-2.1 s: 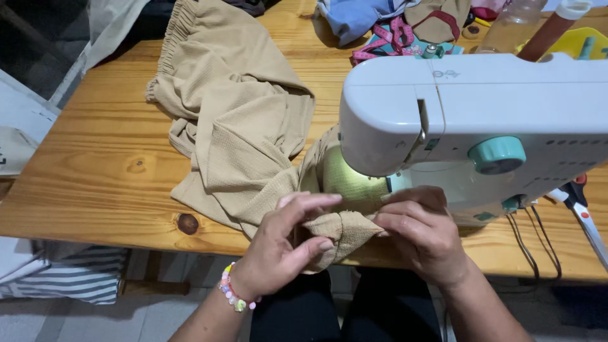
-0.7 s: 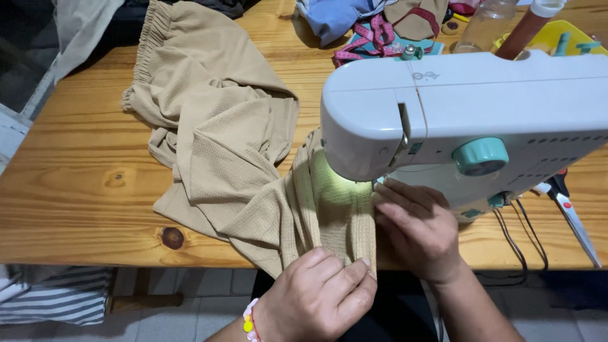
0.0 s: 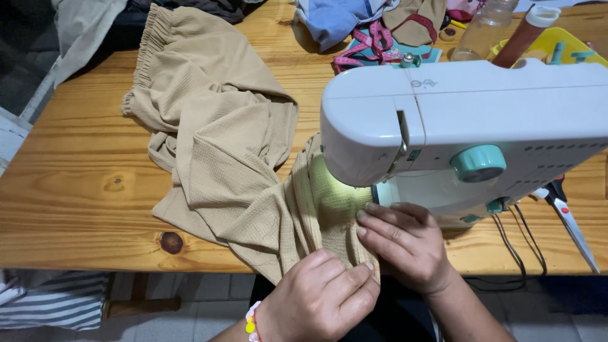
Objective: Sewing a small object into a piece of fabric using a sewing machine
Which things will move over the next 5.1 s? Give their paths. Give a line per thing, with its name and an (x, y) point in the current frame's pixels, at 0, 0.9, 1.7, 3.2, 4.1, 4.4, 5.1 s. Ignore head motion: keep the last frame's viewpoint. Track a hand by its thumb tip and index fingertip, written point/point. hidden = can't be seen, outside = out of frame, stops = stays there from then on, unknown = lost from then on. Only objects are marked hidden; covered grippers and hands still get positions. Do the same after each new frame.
left hand: (372, 282)/(368, 286) (319, 162)/(307, 162) (347, 238)/(353, 190) (320, 256)/(364, 194) (327, 254)/(360, 195) (327, 253)/(357, 194) (330, 247)/(356, 189)

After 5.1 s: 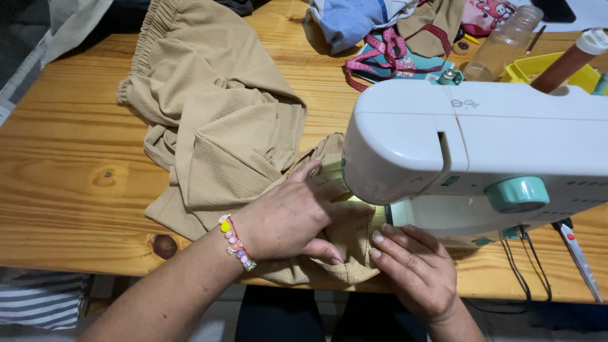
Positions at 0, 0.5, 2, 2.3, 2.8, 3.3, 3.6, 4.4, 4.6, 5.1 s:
left hand: (340, 267)/(372, 209) (329, 274)/(374, 214) (337, 268)/(371, 211) (337, 267)/(371, 209) (328, 270)/(372, 209) (341, 281)/(379, 218) (351, 271)/(383, 215) (344, 274)/(378, 214) stops

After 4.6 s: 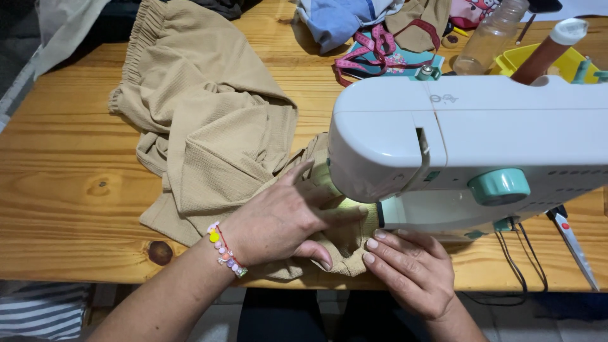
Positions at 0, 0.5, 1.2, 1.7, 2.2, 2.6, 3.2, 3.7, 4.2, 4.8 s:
beige elastic-waist trousers: (232, 161) (232, 161) (232, 160) (231, 166) (227, 174) (228, 173) (235, 179) (237, 174) (232, 167) (232, 165)
left hand: (335, 273)/(367, 211) (336, 270)/(367, 209) (329, 267)/(363, 208) (324, 305)/(336, 236) (326, 289)/(340, 263) (338, 274)/(336, 247) (380, 305)/(366, 309) (379, 313)/(368, 243) (362, 282)/(368, 216) (360, 276)/(362, 219)
right hand: (377, 264)/(365, 254) (379, 260)/(367, 253) (380, 256)/(367, 247) (377, 257)/(366, 247) (375, 251)/(369, 244) (366, 258)/(364, 242) (389, 281)/(373, 263) (383, 289)/(369, 272) (378, 284)/(371, 272) (380, 284)/(371, 270)

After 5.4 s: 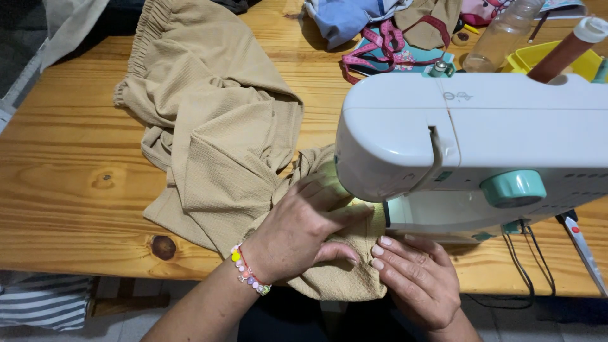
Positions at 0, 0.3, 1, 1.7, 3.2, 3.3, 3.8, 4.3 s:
left hand: (363, 265)/(370, 208) (364, 264)/(369, 206) (349, 273)/(371, 204) (345, 268)/(372, 204) (349, 271)/(369, 200) (350, 270)/(373, 198) stops
right hand: (388, 281)/(375, 264) (385, 274)/(375, 262) (383, 272)/(374, 256) (379, 263)/(372, 252) (434, 211)/(413, 199) (419, 232)/(388, 206) (418, 232)/(381, 200) (420, 206)/(425, 182)

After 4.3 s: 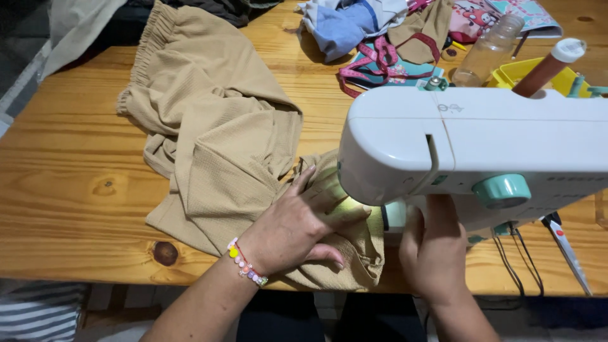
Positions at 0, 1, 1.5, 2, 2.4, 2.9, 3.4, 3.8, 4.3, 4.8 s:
left hand: (349, 268)/(368, 212) (381, 281)/(383, 261) (384, 285)/(382, 280) (383, 280)/(377, 216) (369, 276)/(372, 213) (356, 281)/(375, 212) (353, 275)/(372, 208) (357, 270)/(374, 207) (350, 281)/(374, 212) (353, 272)/(375, 209)
right hand: (415, 211)/(419, 188) (386, 255)/(377, 240) (391, 250)/(378, 241) (386, 268)/(374, 249) (388, 263)/(374, 248) (386, 260)/(374, 246) (386, 258)/(374, 243) (391, 254)/(374, 242) (390, 250)/(375, 238) (388, 246)/(376, 237)

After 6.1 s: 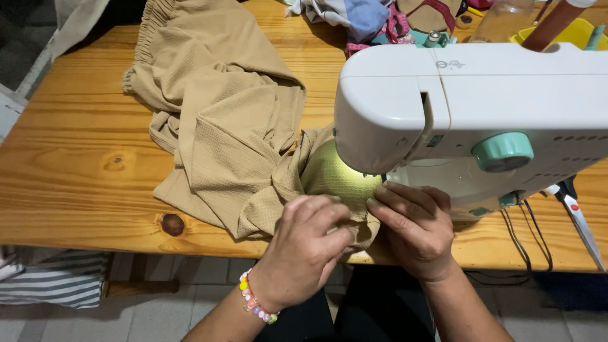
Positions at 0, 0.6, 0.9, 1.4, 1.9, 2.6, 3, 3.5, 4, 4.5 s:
left hand: (349, 242)/(349, 239) (360, 247)/(358, 222) (369, 247)/(368, 238) (390, 282)/(368, 231) (369, 251)/(366, 188) (366, 241)/(366, 181) (366, 240)/(365, 179) (364, 245)/(366, 180) (358, 248)/(368, 184) (356, 245)/(372, 182)
right hand: (382, 210)/(371, 206) (386, 212)/(371, 206) (387, 219)/(372, 206) (384, 241)/(370, 215) (379, 235)/(370, 213) (381, 222)/(368, 208) (378, 220)/(369, 205) (376, 216)/(368, 203) (368, 218)/(368, 202) (374, 208)/(368, 202)

